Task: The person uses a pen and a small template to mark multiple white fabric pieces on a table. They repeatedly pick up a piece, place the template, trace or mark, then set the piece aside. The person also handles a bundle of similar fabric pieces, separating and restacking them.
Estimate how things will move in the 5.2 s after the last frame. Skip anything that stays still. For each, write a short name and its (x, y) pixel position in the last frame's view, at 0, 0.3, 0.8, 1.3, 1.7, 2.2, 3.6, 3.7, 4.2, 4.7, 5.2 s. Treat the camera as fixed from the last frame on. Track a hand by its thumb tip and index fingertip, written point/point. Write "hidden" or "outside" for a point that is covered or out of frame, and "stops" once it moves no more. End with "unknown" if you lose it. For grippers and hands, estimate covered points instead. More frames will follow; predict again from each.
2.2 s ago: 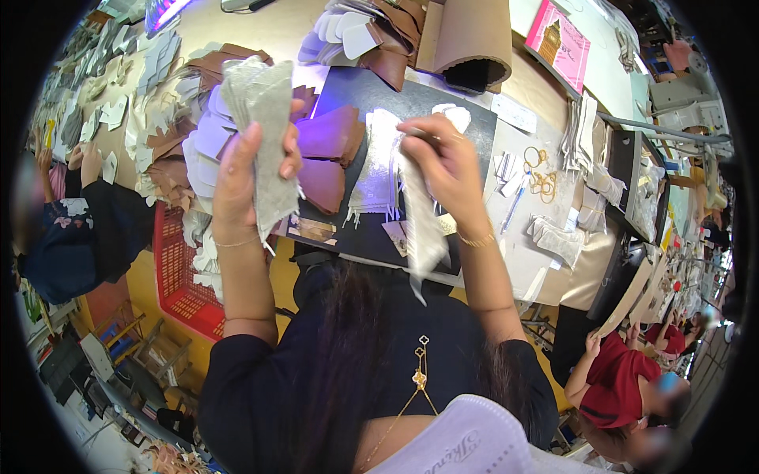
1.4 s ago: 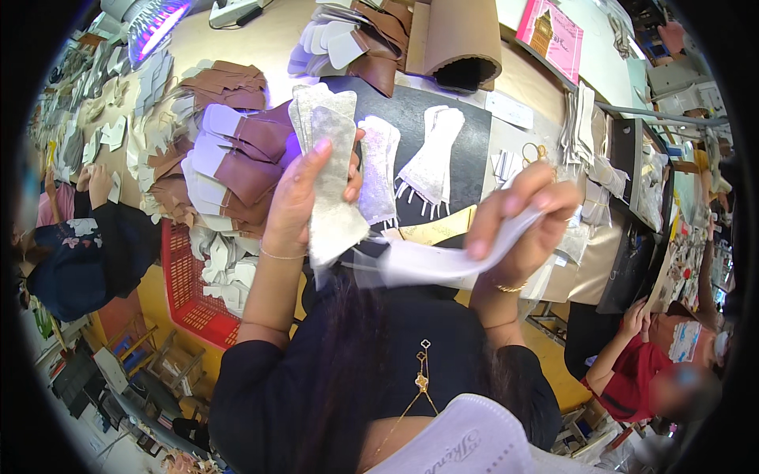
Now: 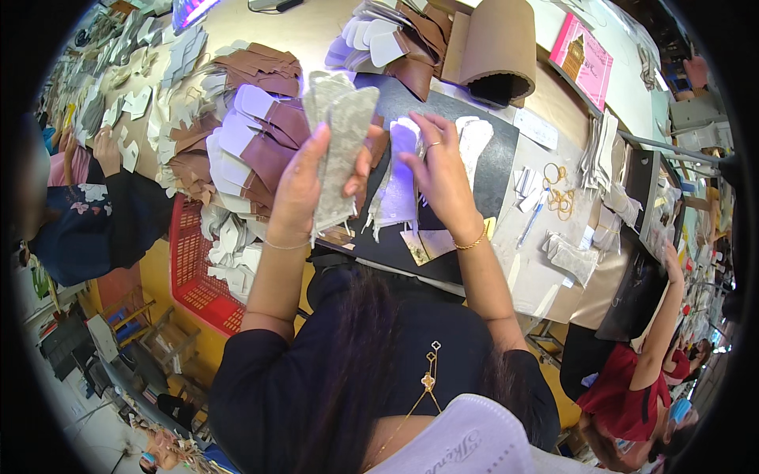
large bundle of white fabric pieces: (338, 152) (369, 157) (385, 155) (396, 165) (373, 159) (352, 147) (410, 158) (412, 159) (416, 172) (433, 176) (468, 158)
small stack of white fabric pieces: (471, 142) (471, 142) (471, 142) (471, 142) (471, 142) (471, 142) (456, 166) (453, 163) (489, 155) (490, 183) hidden
white fabric piece: hidden (388, 170) (438, 215) (466, 166) (466, 166) hidden hidden hidden hidden hidden hidden
white fabric piece: hidden hidden hidden hidden (421, 226) (400, 180) hidden hidden hidden hidden hidden
left hand: (315, 122)/(372, 128) (359, 137)/(403, 148) (373, 139)/(419, 157) (374, 140)/(429, 162) (348, 129)/(397, 143) (345, 159)/(384, 152) (410, 193)/(398, 141) (409, 192)/(401, 140) (415, 194)/(402, 131) (430, 189)/(405, 123) (452, 193)/(444, 115)
right hand: (406, 146)/(412, 117) (412, 173)/(418, 138) (471, 220)/(503, 181) (474, 136)/(499, 103) (456, 214)/(471, 199) (403, 155)/(428, 106) (443, 172)/(474, 162) (441, 172)/(467, 166) (484, 168)/(499, 164) (487, 192)/(482, 171) (475, 197)/(482, 181)

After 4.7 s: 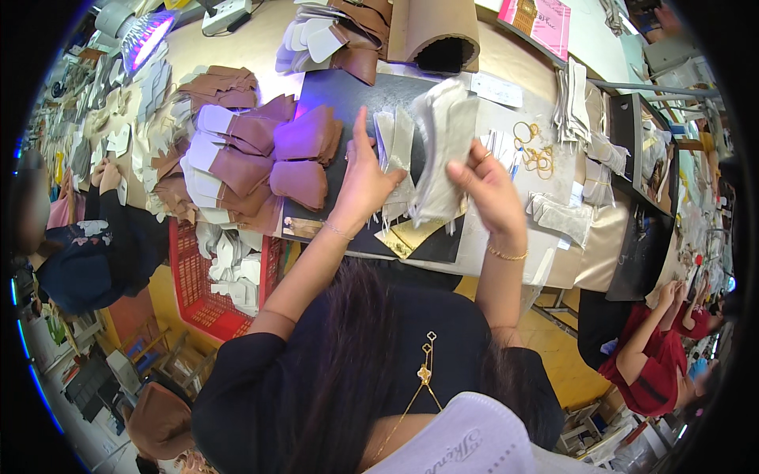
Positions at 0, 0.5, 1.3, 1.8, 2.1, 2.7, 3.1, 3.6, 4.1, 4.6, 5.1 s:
yellow card template: (413, 235) (413, 235) (425, 233) (501, 142) (408, 175) (417, 179) (421, 177) (419, 177) (421, 178) (424, 178) (413, 164)
white marking pen: hidden hidden hidden hidden hidden hidden (512, 185) (477, 205) (475, 211) (477, 218) (485, 210)
large bundle of white fabric pieces: (395, 156) (422, 130) (419, 168) (415, 175) (437, 171) stops
left hand: (396, 170)/(358, 110) (414, 168)/(389, 93) (413, 178)/(415, 144) (392, 188)/(390, 143) (382, 188)/(380, 163) (410, 194)/(414, 177) (417, 194)/(421, 180) (423, 196)/(426, 181) (426, 195)/(428, 181) (425, 195)/(428, 180) (417, 173)/(419, 150)
right hand: (445, 159)/(440, 140) (440, 168)/(445, 151) (455, 231)/(466, 213) (531, 195)/(534, 183) (440, 197)/(441, 186) (473, 190)/(478, 189) (513, 189)/(515, 176) (488, 226)/(467, 170) (451, 188)/(450, 184) (460, 202)/(459, 199) (468, 192)/(467, 180)

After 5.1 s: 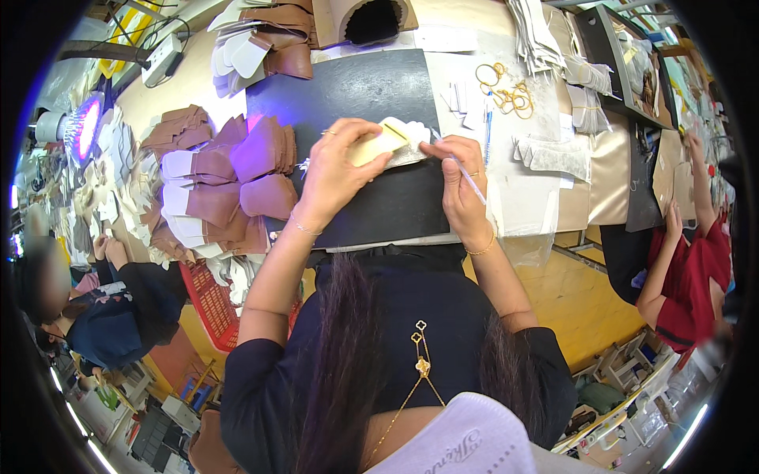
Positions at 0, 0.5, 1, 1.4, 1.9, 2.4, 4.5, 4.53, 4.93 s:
yellow card template: (371, 146) (371, 69) (394, 148) (397, 150) (392, 149) (397, 150) (377, 84) (378, 82) (390, 155)
white marking pen: (463, 171) (449, 183) (475, 171) (464, 173) (447, 168) (454, 166) (448, 182) (456, 188) (477, 180)
white fabric piece: hidden (356, 81) (347, 100) (347, 100) (347, 100) (347, 100) hidden hidden hidden
white fabric piece: hidden hidden hidden hidden hidden hidden (387, 84) (388, 83) (348, 93)
left hand: (381, 152)/(375, 128) (371, 84)/(359, 62) (396, 168)/(395, 154) (399, 167)/(397, 154) (401, 168)/(399, 155) (401, 168)/(399, 154) (381, 99)/(374, 66) (381, 99)/(373, 66) (391, 172)/(392, 146)
right hand: (439, 157)/(435, 145) (424, 163)/(423, 149) (457, 155)/(448, 141) (438, 157)/(432, 149) (422, 156)/(417, 148) (434, 161)/(434, 158) (426, 175)/(426, 162) (432, 173)/(433, 160) (453, 160)/(448, 142)

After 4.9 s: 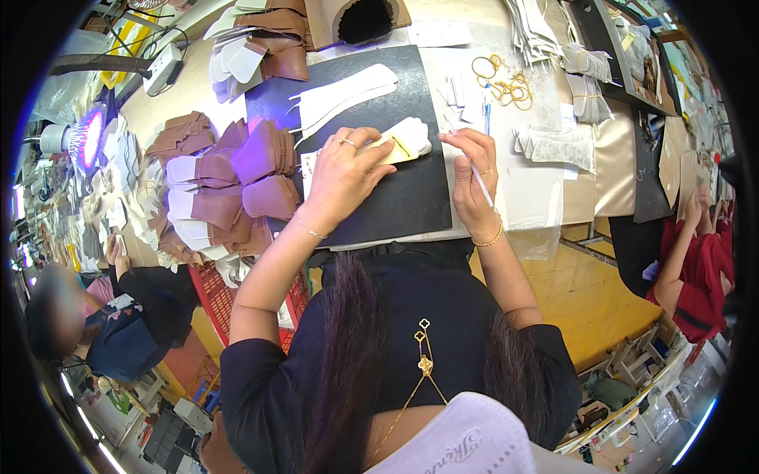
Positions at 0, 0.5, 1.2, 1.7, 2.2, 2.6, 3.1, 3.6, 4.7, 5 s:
yellow card template: (389, 152) (388, 149) (377, 145) (351, 58) (390, 143) (391, 143) (399, 142) (359, 82) (401, 133) (403, 142)
white marking pen: (477, 173) (453, 167) (462, 163) (449, 172) (477, 157) (467, 159) (445, 152) (456, 169) (487, 161) (485, 164)
white fabric piece: hidden hidden hidden (352, 64) (343, 93) (343, 93) (343, 93) hidden hidden hidden
white fabric piece: hidden hidden hidden hidden hidden hidden hidden (365, 79) (345, 93) (345, 93)
left hand: (391, 169)/(390, 142) (393, 167)/(389, 145) (384, 154)/(377, 130) (362, 73)/(348, 53) (393, 158)/(388, 143) (398, 159)/(393, 145) (398, 158)/(392, 142) (368, 94)/(355, 71) (395, 145)/(394, 128) (400, 159)/(401, 143)
right hand: (451, 154)/(445, 137) (423, 154)/(419, 145) (431, 151)/(427, 143) (422, 156)/(419, 143) (459, 145)/(450, 132) (441, 145)/(434, 137) (424, 150)/(427, 148) (426, 159)/(427, 149) (464, 149)/(457, 141) (462, 151)/(453, 143)

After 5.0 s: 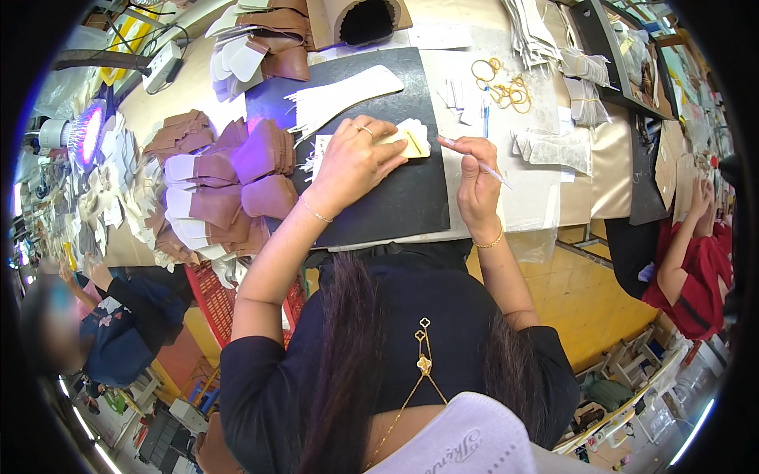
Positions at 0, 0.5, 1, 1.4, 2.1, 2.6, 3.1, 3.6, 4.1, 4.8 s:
yellow card template: (402, 143) (402, 143) (403, 144) (377, 101) (390, 95) (399, 145) (398, 147) (395, 142) (384, 129) (392, 103)
white marking pen: (484, 166) (455, 160) (461, 171) (451, 178) (465, 170) (475, 163) (448, 159) (477, 173) (468, 176) (469, 175)
white fabric piece: hidden hidden hidden (380, 98) (359, 95) (346, 93) (346, 93) (346, 93) (346, 93) hidden
white fabric piece: hidden hidden hidden hidden hidden hidden hidden hidden (391, 131) (347, 96)
left hand: (400, 160)/(401, 144) (402, 160)/(403, 146) (403, 160)/(403, 143) (385, 115)/(376, 86) (385, 114)/(383, 97) (404, 164)/(403, 148) (404, 162)/(406, 148) (401, 153)/(396, 134) (395, 137)/(385, 117) (383, 122)/(380, 108)
right hand: (462, 153)/(452, 145) (430, 149)/(428, 144) (436, 162)/(438, 159) (421, 165)/(423, 155) (437, 155)/(437, 147) (456, 150)/(448, 141) (424, 150)/(423, 144) (448, 159)/(448, 154) (439, 159)/(441, 149) (442, 158)/(440, 146)

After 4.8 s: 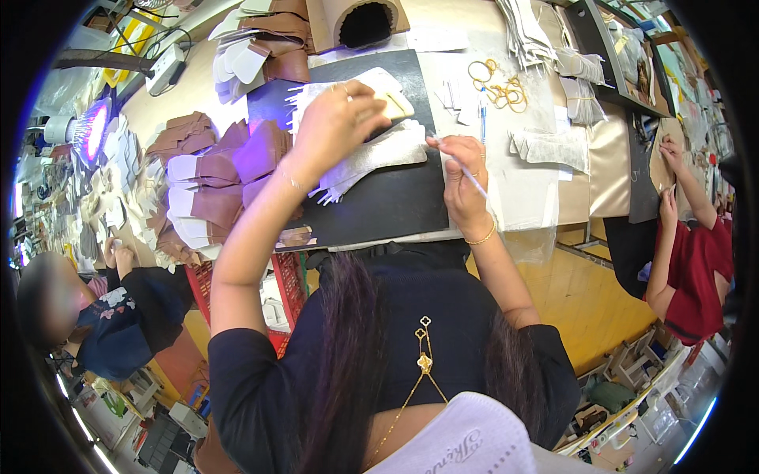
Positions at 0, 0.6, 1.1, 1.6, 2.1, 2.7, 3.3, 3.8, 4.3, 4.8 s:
yellow card template: (390, 104) (401, 152) (400, 154) (405, 156) (358, 61) (401, 145) (399, 144) (404, 139) (400, 141) (384, 127)
white marking pen: (466, 173) (472, 170) (444, 174) (470, 174) (440, 176) (467, 163) (445, 153) (482, 156) (473, 158) (445, 174)
white fabric piece: hidden hidden hidden hidden (359, 67) (344, 93) stops
left hand: (382, 122)/(378, 109) (398, 168)/(399, 154) (396, 169)/(399, 151) (400, 168)/(401, 154) (369, 78)/(358, 58) (405, 161)/(404, 148) (404, 161)/(405, 147) (403, 154)/(400, 139) (402, 151)/(399, 132) (391, 137)/(385, 111)
right hand: (440, 157)/(438, 146) (448, 156)/(442, 146) (421, 165)/(423, 159) (450, 160)/(444, 149) (415, 163)/(415, 150) (446, 149)/(442, 137) (423, 145)/(419, 144) (462, 143)/(456, 143) (452, 148)/(447, 146) (417, 160)/(416, 149)

